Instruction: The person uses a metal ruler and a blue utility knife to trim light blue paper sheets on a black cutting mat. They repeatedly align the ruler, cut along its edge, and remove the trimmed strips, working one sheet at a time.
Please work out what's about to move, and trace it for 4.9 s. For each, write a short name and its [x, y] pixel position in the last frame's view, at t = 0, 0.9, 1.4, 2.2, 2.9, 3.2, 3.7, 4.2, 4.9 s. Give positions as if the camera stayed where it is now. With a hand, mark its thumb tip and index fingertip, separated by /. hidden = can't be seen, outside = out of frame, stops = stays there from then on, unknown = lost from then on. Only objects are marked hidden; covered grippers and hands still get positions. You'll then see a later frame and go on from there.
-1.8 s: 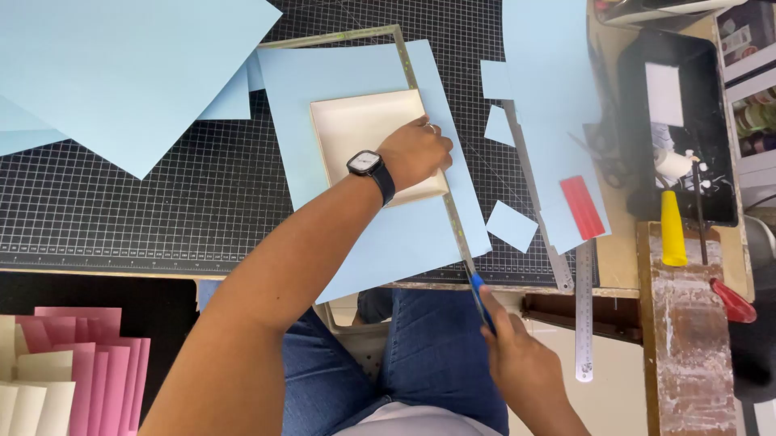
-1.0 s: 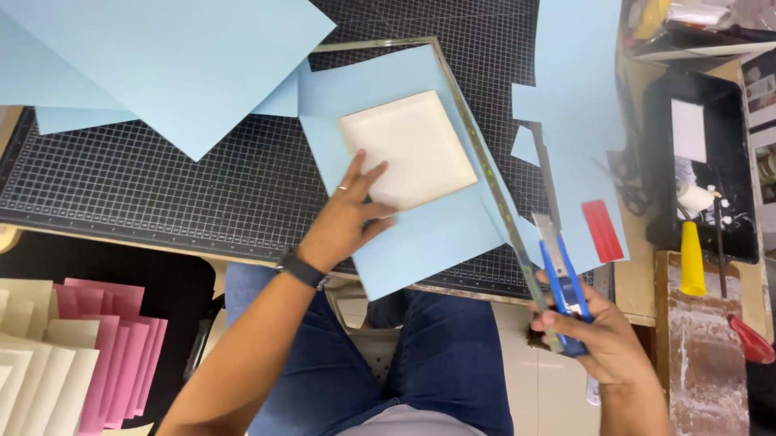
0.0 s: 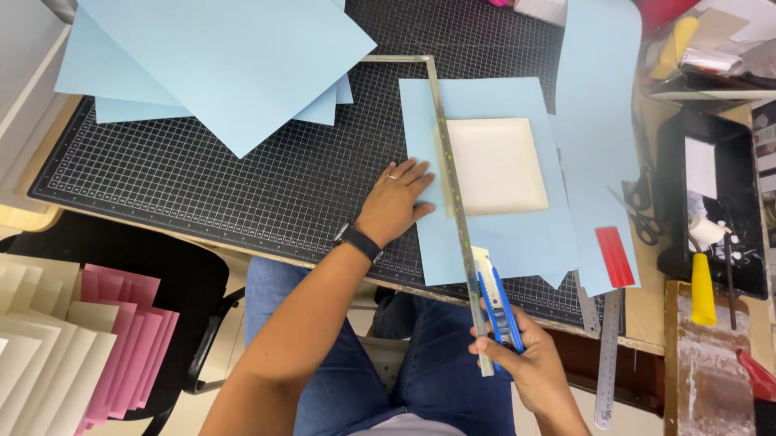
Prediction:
L-shaped metal ruler: [456, 194] [444, 186] [441, 188] [439, 186] [440, 183] [440, 185] [442, 186] [487, 200] [551, 205]
blue utility knife: [498, 305] [472, 294] [483, 301] [460, 256] [452, 252] [455, 261] [489, 319] [558, 325] [592, 323]
light blue paper sheet with white box tray attached: [492, 167] [495, 167] [494, 165] [491, 166] [492, 165] [492, 166] [495, 167] [498, 169] [428, 185]
left hand: [430, 206]/[432, 175] [441, 199]/[436, 166] [443, 215]/[437, 172] [441, 218]/[435, 172] [441, 219]/[435, 174] [441, 219]/[435, 173] [443, 221]/[438, 173] [460, 216]/[467, 191] [508, 281]/[521, 214]
right hand: [479, 339]/[484, 305] [455, 325]/[463, 302] [468, 325]/[479, 305] [454, 278]/[464, 240] [450, 281]/[460, 243] [455, 291]/[462, 253] [470, 343]/[482, 333] [524, 366]/[523, 313] [562, 347]/[567, 313]

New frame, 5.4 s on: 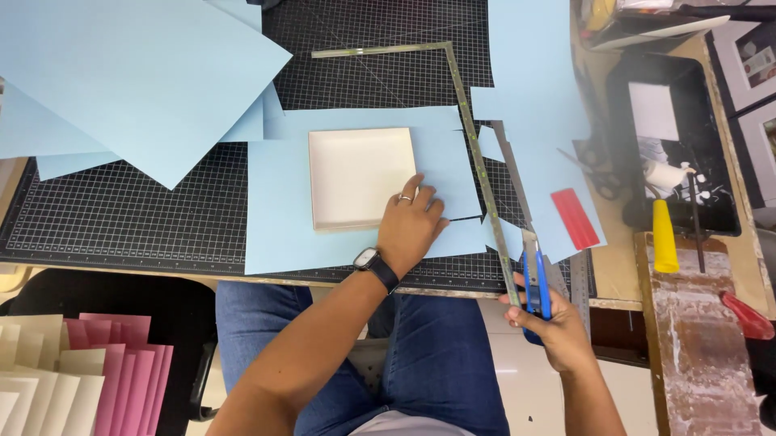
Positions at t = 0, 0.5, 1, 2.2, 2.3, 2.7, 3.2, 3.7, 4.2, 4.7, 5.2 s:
L-shaped metal ruler: [481, 172] [479, 169] [484, 165] [422, 233] stops
blue utility knife: [535, 281] [529, 273] [539, 269] [446, 306] [446, 305] [447, 303] [441, 263] [431, 261] [429, 260] [441, 306] [525, 264]
light blue paper strip: hidden hidden hidden hidden hidden hidden hidden hidden hidden [449, 239] [493, 237]
left hand: [444, 219]/[436, 206] [445, 228]/[430, 213] [441, 211]/[433, 211] [394, 227]/[413, 217] [391, 227]/[427, 216] [419, 248]/[419, 229] [417, 249]/[414, 232] stops
right hand: [510, 311]/[514, 278] [502, 299]/[508, 265] [513, 296]/[518, 263] [428, 332]/[432, 317] [429, 331]/[431, 319] [429, 330]/[434, 314] [433, 287]/[444, 250] [424, 286]/[434, 245] [424, 290]/[433, 249] [439, 335]/[446, 291] [502, 284]/[548, 245]

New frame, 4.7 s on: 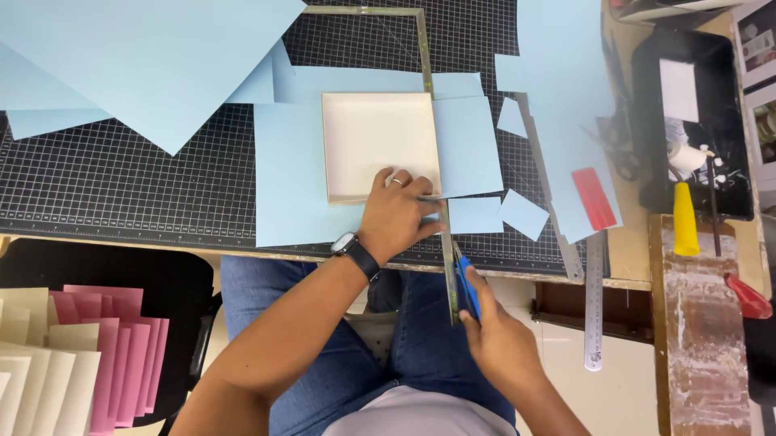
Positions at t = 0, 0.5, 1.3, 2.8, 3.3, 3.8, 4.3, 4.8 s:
L-shaped metal ruler: [444, 213] [444, 211] [439, 208] [439, 211] [441, 210] [454, 187] [447, 141] [452, 164]
blue utility knife: [467, 283] [555, 242] [470, 109] [448, 133] [541, 115] [498, 262] [500, 249] [494, 263]
light blue paper sheet with white box tray attached: [381, 147] [380, 145] [382, 149] [379, 153] [381, 150] [365, 147] [382, 129] [386, 126]
light blue paper strip: [475, 216] [518, 214] stops
light blue paper strip: hidden hidden hidden [457, 85] [497, 87] stops
left hand: [443, 227]/[437, 209] [442, 226]/[436, 210] [420, 111]/[424, 78] [421, 114]/[421, 97] [421, 110]/[422, 89] [353, 219]/[370, 203] [444, 157]/[434, 151] [442, 145]/[456, 156]
right hand: [465, 313]/[472, 268] [532, 262]/[578, 223] [453, 137]/[464, 117] [451, 160]/[448, 115] [525, 139]/[559, 110] [471, 296]/[483, 268] [479, 279]/[483, 249] [479, 288]/[483, 262]

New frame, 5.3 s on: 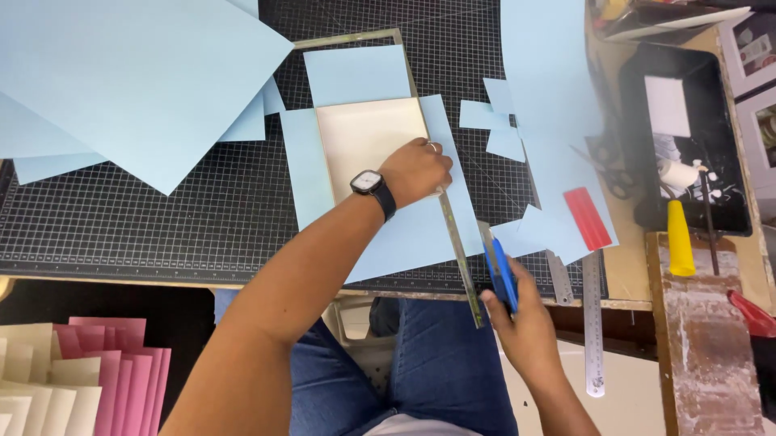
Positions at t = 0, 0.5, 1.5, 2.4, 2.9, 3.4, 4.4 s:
L-shaped metal ruler: [443, 197] [442, 197] [447, 201] [449, 160] [427, 131] [375, 172] [395, 176]
blue utility knife: [501, 271] [450, 231] [473, 300] [527, 257] [502, 221] [428, 300] [449, 293]
light blue paper sheet with white box tray attached: [376, 153] [375, 151] [377, 151] [393, 152] [419, 159] [417, 154] [439, 141]
left hand: [430, 177]/[425, 190] [441, 181]/[433, 182] [430, 178]/[430, 193] [381, 212]/[389, 203] [401, 214]/[408, 210] [364, 201]/[359, 172] [400, 198]/[390, 164]
right hand: [487, 292]/[509, 257] [456, 265]/[457, 226] [483, 341]/[482, 295] [507, 291]/[503, 247] [477, 251]/[478, 214] [409, 333]/[415, 304] [433, 325]/[439, 293]

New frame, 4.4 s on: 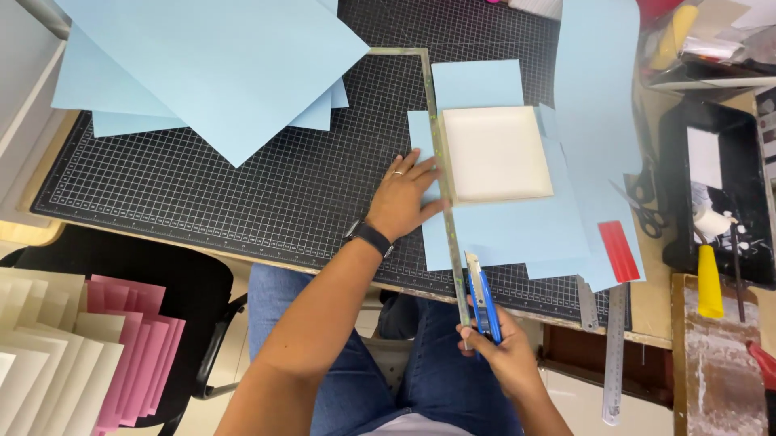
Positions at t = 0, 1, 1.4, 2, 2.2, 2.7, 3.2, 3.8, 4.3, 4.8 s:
L-shaped metal ruler: [445, 182] [446, 182] [446, 180] [446, 180] [445, 179] [445, 180] [451, 190] [579, 186] [555, 196] [561, 197]
blue utility knife: [481, 302] [466, 242] [465, 240] [462, 239] [460, 239] [481, 317] [488, 313] [608, 302] [588, 311] [589, 315]
light blue paper sheet with white box tray attached: [496, 155] [497, 155] [496, 154] [496, 154] [497, 154] [497, 154] [500, 156] [446, 174] [413, 184] [383, 177]
left hand: [447, 203]/[441, 170] [450, 216]/[440, 172] [448, 217]/[440, 173] [450, 216]/[441, 173] [448, 216]/[441, 173] [449, 217]/[442, 173] [414, 174]/[422, 159] [450, 229]/[474, 206] [507, 222]/[533, 224] [495, 224]/[488, 230]
right hand: [463, 330]/[470, 300] [464, 267]/[470, 230] [465, 266]/[470, 229] [461, 268]/[467, 229] [463, 263]/[466, 226] [482, 349]/[484, 302] [467, 344]/[476, 287] [579, 324]/[589, 307] [564, 331]/[568, 302] [565, 341]/[569, 315]

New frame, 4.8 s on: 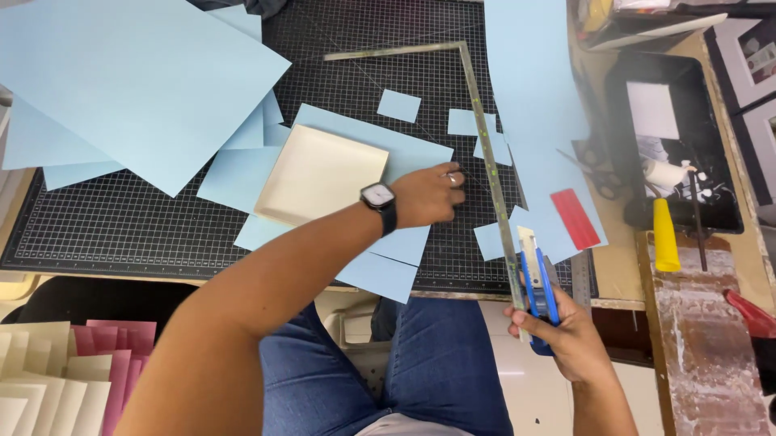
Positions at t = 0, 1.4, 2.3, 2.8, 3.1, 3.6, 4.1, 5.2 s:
L-shaped metal ruler: [492, 173] [430, 203] [427, 212] [423, 208] [426, 202] [423, 234] stops
blue utility knife: [537, 286] [487, 327] [476, 333] [484, 325] [482, 310] [456, 303] [462, 300] [442, 291]
light blue paper sheet with white box tray attached: [323, 182] [325, 175] [326, 185] [321, 192] [341, 191] [355, 183] stops
left hand: [443, 210]/[437, 217] [388, 291]/[381, 242] [379, 256]/[391, 242] [378, 219]/[372, 230] [397, 178]/[386, 194] [401, 231]/[405, 198] [417, 252]/[422, 232] [419, 250]/[415, 237]
right hand: [516, 315]/[520, 289] [472, 357]/[471, 330] [469, 366]/[470, 318] [472, 357]/[474, 309] [463, 343]/[469, 304] [438, 333]/[442, 304] [449, 324]/[459, 293] [442, 320]/[446, 277]

